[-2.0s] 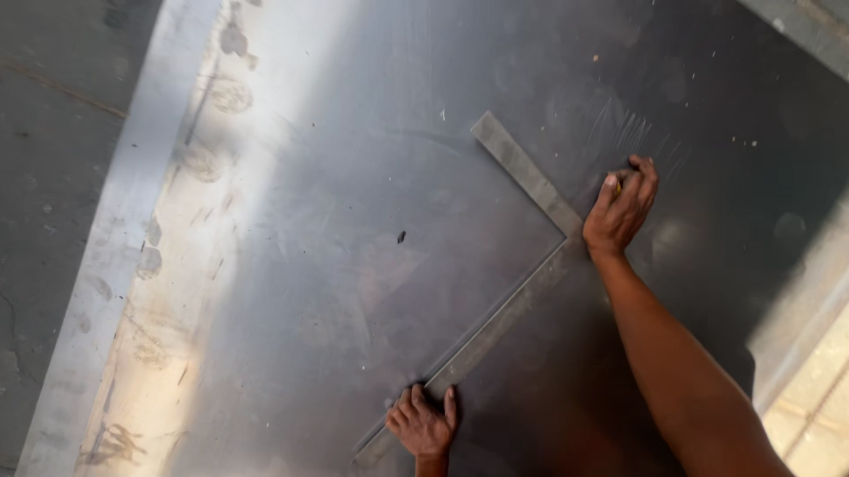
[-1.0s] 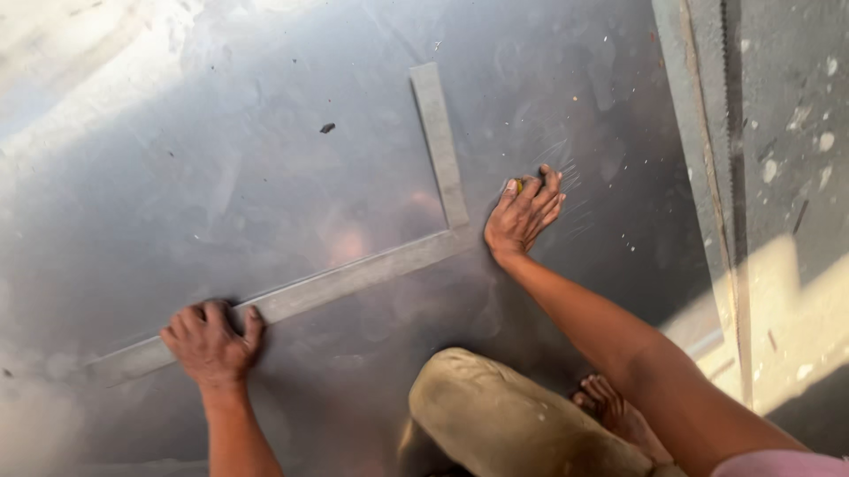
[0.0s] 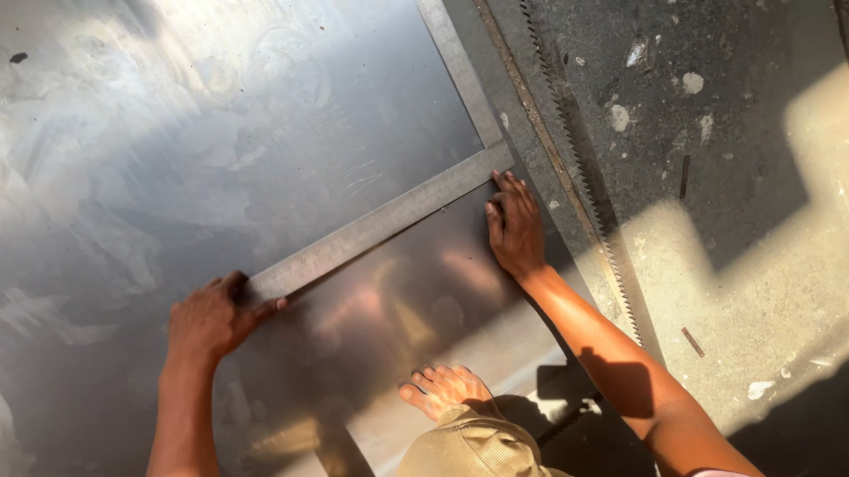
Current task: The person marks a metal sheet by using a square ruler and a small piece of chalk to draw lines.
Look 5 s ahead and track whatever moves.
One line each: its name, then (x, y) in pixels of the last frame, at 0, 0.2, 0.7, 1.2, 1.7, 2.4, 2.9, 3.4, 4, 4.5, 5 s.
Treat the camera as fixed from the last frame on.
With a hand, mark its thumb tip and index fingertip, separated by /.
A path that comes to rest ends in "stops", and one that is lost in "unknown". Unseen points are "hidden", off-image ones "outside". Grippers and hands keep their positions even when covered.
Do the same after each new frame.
L-shaped steel square ruler: (391, 219) (397, 202) (389, 203) (396, 207) (391, 210) (391, 208) (394, 208) (391, 207) stops
small yellow chalk piece: hidden hidden (523, 208) (528, 187) (509, 168) (511, 181) (500, 165) (494, 200) (487, 175) stops
left hand: (284, 306)/(243, 292) (318, 272)/(274, 261) (311, 267)/(268, 252) (312, 272)/(270, 260) (310, 275)/(270, 264) (309, 271)/(271, 255) (309, 275)/(271, 263) (308, 272)/(271, 258) stops
right hand: (490, 206)/(492, 193) (496, 188)/(495, 183) (523, 213)/(522, 201) (524, 192)/(524, 180) (501, 174)/(500, 162) (511, 185)/(506, 179) (506, 168)/(503, 167) (490, 206)/(490, 197) (482, 183)/(480, 173) (529, 235)/(528, 241) (483, 184)/(480, 173)

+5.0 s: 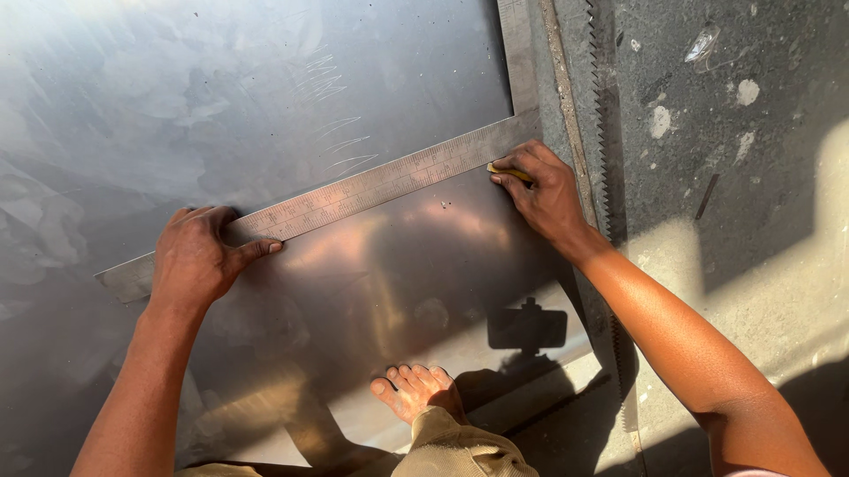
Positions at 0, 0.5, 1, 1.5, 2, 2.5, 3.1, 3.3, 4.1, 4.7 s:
L-shaped steel square ruler: (379, 184) (377, 187) (373, 196) (381, 193) (377, 188) (370, 193) (363, 196) stops
small yellow chalk piece: (504, 170) hidden hidden hidden (408, 219) (348, 239) (349, 230) (347, 232) (338, 242) (368, 271)
left hand: (281, 253)/(236, 227) (275, 259)/(229, 236) (215, 295)/(178, 264) (226, 289)/(187, 259) (228, 282)/(195, 244) (240, 285)/(204, 248) (246, 283)/(206, 255) stops
right hand: (497, 179)/(496, 166) (476, 211)/(477, 208) (471, 184)/(472, 180) (473, 178)/(470, 178) (414, 220)/(413, 210) (351, 246)/(341, 234) (365, 234)/(359, 234) (408, 294)/(403, 290) (340, 250)/(331, 238) (369, 276)/(361, 271)

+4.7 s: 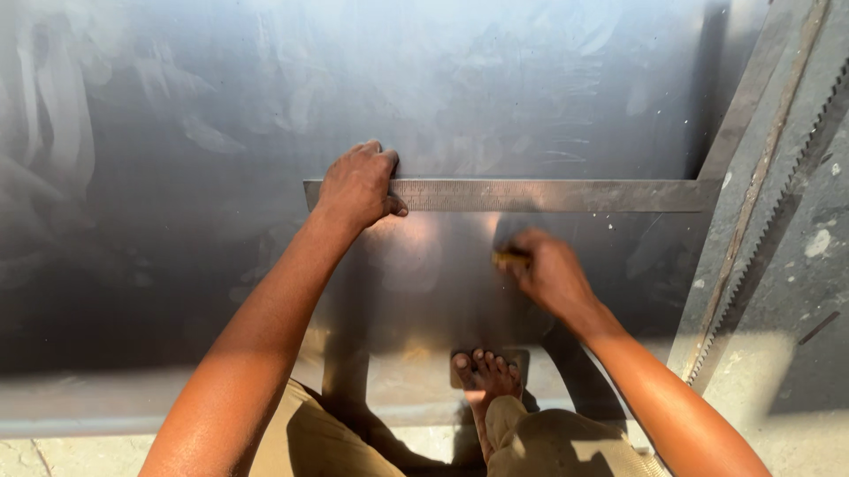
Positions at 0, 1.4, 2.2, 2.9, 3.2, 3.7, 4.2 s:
L-shaped steel square ruler: (544, 195) (529, 190) (527, 200) (522, 199) (509, 200) (514, 193) (505, 180)
small yellow chalk piece: (508, 258) (322, 212) (472, 216) (590, 219) (543, 228) (460, 244) (292, 204)
left hand: (404, 217)/(387, 178) (413, 177)/(407, 161) (391, 220)/(376, 184) (360, 218)/(342, 181) (349, 214)/(336, 182) (353, 194)/(345, 159) (373, 172)/(365, 155)
right hand: (506, 263)/(502, 256) (323, 219)/(325, 210) (533, 236)/(536, 232) (589, 219)/(586, 221) (585, 245)/(589, 242) (463, 257)/(461, 240) (299, 211)/(297, 202)

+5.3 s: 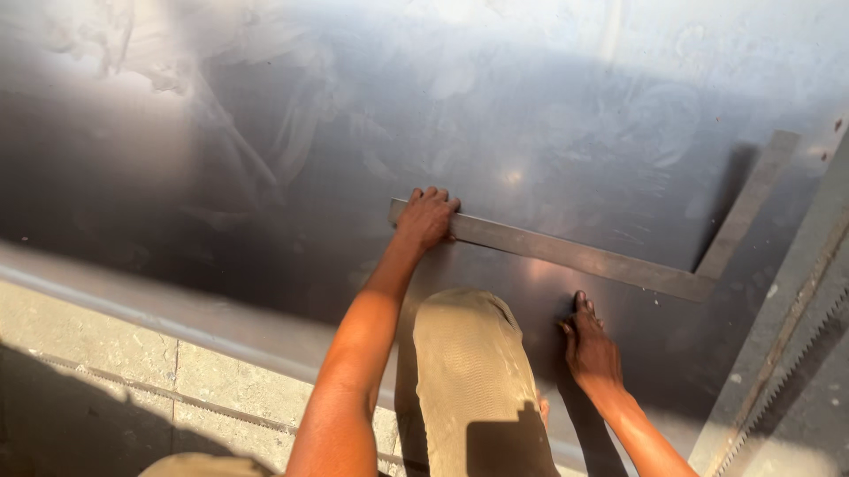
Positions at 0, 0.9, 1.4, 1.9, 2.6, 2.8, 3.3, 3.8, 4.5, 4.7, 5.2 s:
L-shaped steel square ruler: (570, 254) (311, 190) (341, 200) (343, 202) (342, 199) (331, 193) (320, 192) (322, 193) (347, 193) (343, 194) (317, 188)
small yellow chalk piece: hidden hidden hidden hidden (287, 230) (258, 214) (191, 176) (197, 176) (312, 209) (350, 219) (373, 230)
left hand: (454, 235)/(456, 206) (183, 178)/(180, 151) (231, 186)/(235, 159) (231, 190)/(236, 162) (247, 184)/(249, 161) (246, 150)/(251, 154) (248, 154)/(249, 153) (252, 158)/(253, 154) (251, 177)/(252, 164) (236, 181)/(240, 158) (230, 179)/(226, 153)
right hand: (571, 327)/(580, 296) (422, 173)/(440, 174) (381, 237)/(390, 242) (385, 242)/(391, 245) (289, 239)/(291, 227) (234, 209)/(233, 204) (193, 181)/(195, 175) (200, 180)/(202, 178) (263, 249)/(267, 246) (350, 224)/(356, 222) (376, 237)/(380, 240)

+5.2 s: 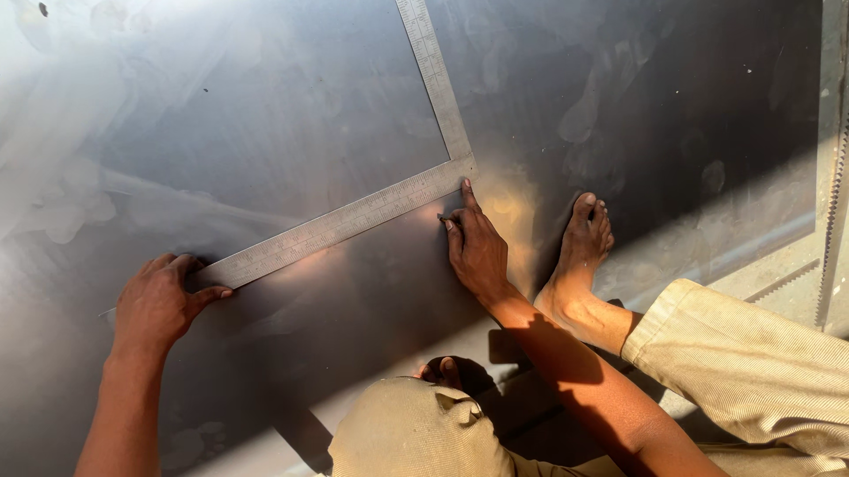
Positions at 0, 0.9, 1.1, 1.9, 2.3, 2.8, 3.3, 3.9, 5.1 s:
L-shaped steel square ruler: (345, 223) (355, 213) (348, 216) (343, 217) (344, 217) (346, 216) (345, 217) (346, 218) (359, 211)
small yellow chalk piece: (443, 217) (375, 232) (371, 232) (381, 256) (367, 231) (388, 256) (378, 223) (379, 228) (507, 204)
left hand: (233, 292)/(197, 268) (237, 286)/(205, 258) (238, 286)/(205, 255) (238, 285)/(210, 258) (239, 286)/(209, 259) (238, 286)/(207, 260) (239, 288)/(209, 262) (239, 288)/(208, 261) (252, 286)/(216, 262)
right hand: (453, 221)/(458, 222) (381, 240)/(375, 227) (372, 238)/(367, 227) (379, 256)/(371, 247) (372, 239)/(367, 230) (388, 258)/(381, 250) (391, 227)/(388, 224) (382, 232)/(382, 224) (510, 210)/(501, 198)

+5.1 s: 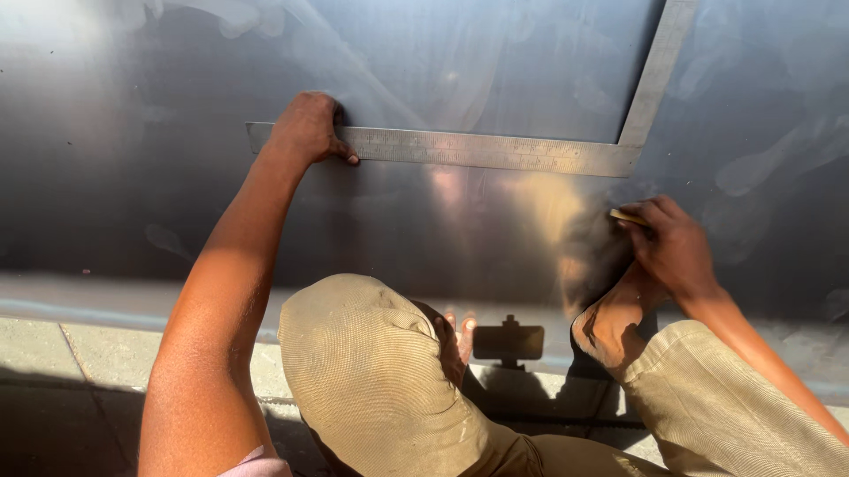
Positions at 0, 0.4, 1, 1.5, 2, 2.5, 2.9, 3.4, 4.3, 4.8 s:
L-shaped steel square ruler: (478, 150) (478, 150) (470, 156) (467, 157) (466, 156) (468, 156) (467, 156) (470, 154) (408, 162) (408, 167)
small yellow chalk piece: (626, 217) (593, 217) (643, 192) (631, 183) (641, 193) (632, 182) (633, 183) hidden hidden hidden
left hand: (352, 165)/(333, 126) (355, 168)/(330, 132) (350, 172)/(321, 141) (347, 172)/(319, 141) (346, 170)/(319, 142) (348, 173)/(319, 146) (352, 172)/(324, 144) (357, 168)/(330, 136) (287, 143)/(272, 140) (300, 151)/(285, 146)
right hand: (626, 224)/(624, 208) (589, 224)/(590, 209) (637, 195)/(643, 182) (637, 188)/(638, 183) (634, 195)/(641, 183) (636, 189)/(637, 183) (636, 190)/(639, 185) (603, 237)/(599, 233) (545, 174)/(545, 165) (516, 180)/(527, 180)

